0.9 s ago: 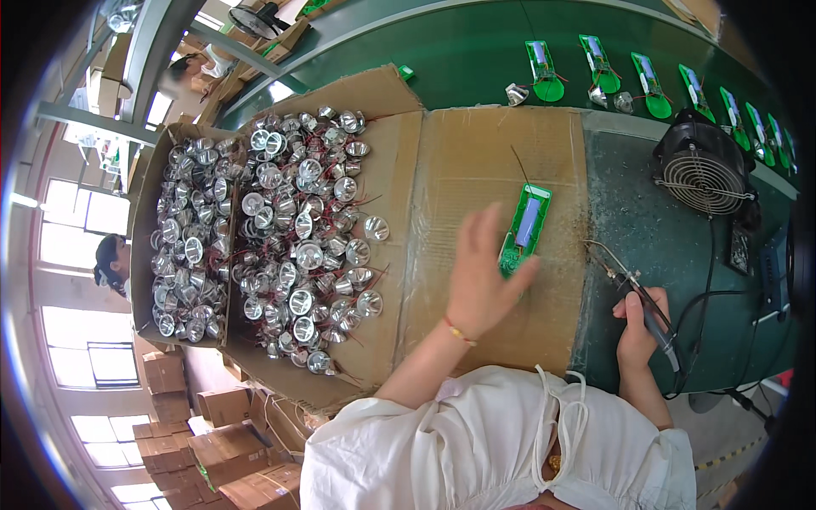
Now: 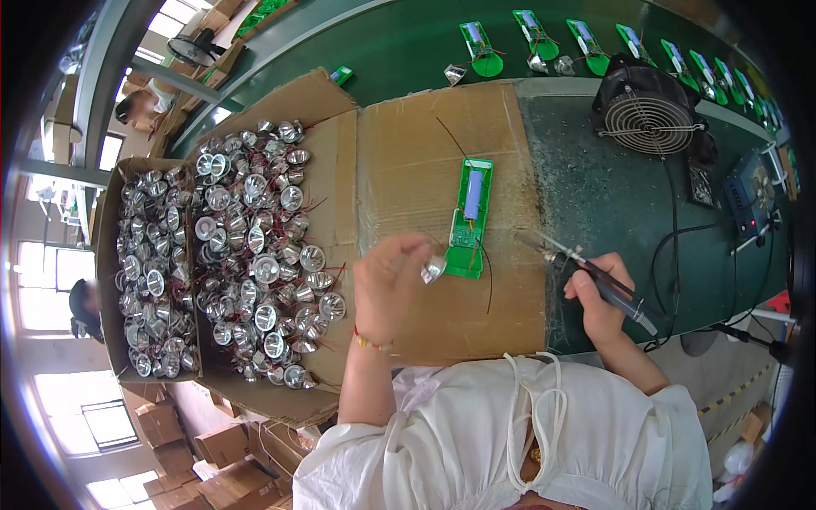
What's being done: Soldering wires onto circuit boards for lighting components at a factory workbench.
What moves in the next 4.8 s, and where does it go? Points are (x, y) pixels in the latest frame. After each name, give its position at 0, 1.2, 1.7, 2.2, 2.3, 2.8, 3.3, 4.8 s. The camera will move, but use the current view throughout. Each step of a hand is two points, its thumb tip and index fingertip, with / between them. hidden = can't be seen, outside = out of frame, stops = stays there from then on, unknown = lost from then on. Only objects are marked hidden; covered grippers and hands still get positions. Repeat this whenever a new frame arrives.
soldering iron with solder feeder: (604, 286) (576, 282) (576, 284) (564, 280) (563, 278) (567, 279) (618, 273) (620, 262)
silver reflector cup with wires: (432, 269) hidden hidden (453, 300) (455, 300) (455, 303) (442, 75) (442, 75)
left hand: (424, 247)/(423, 243) (466, 254)/(458, 257) (460, 276)/(452, 276) (458, 252)/(450, 261) (460, 252)/(451, 261) (460, 251)/(452, 260) (447, 241)/(444, 251) (459, 200)/(421, 168)
right hand: (577, 272)/(584, 269) (555, 272)/(564, 269) (556, 276)/(563, 271) (535, 271)/(545, 268) (535, 268)/(545, 266) (543, 268)/(552, 267) (593, 255)/(599, 254) (597, 242)/(599, 242)

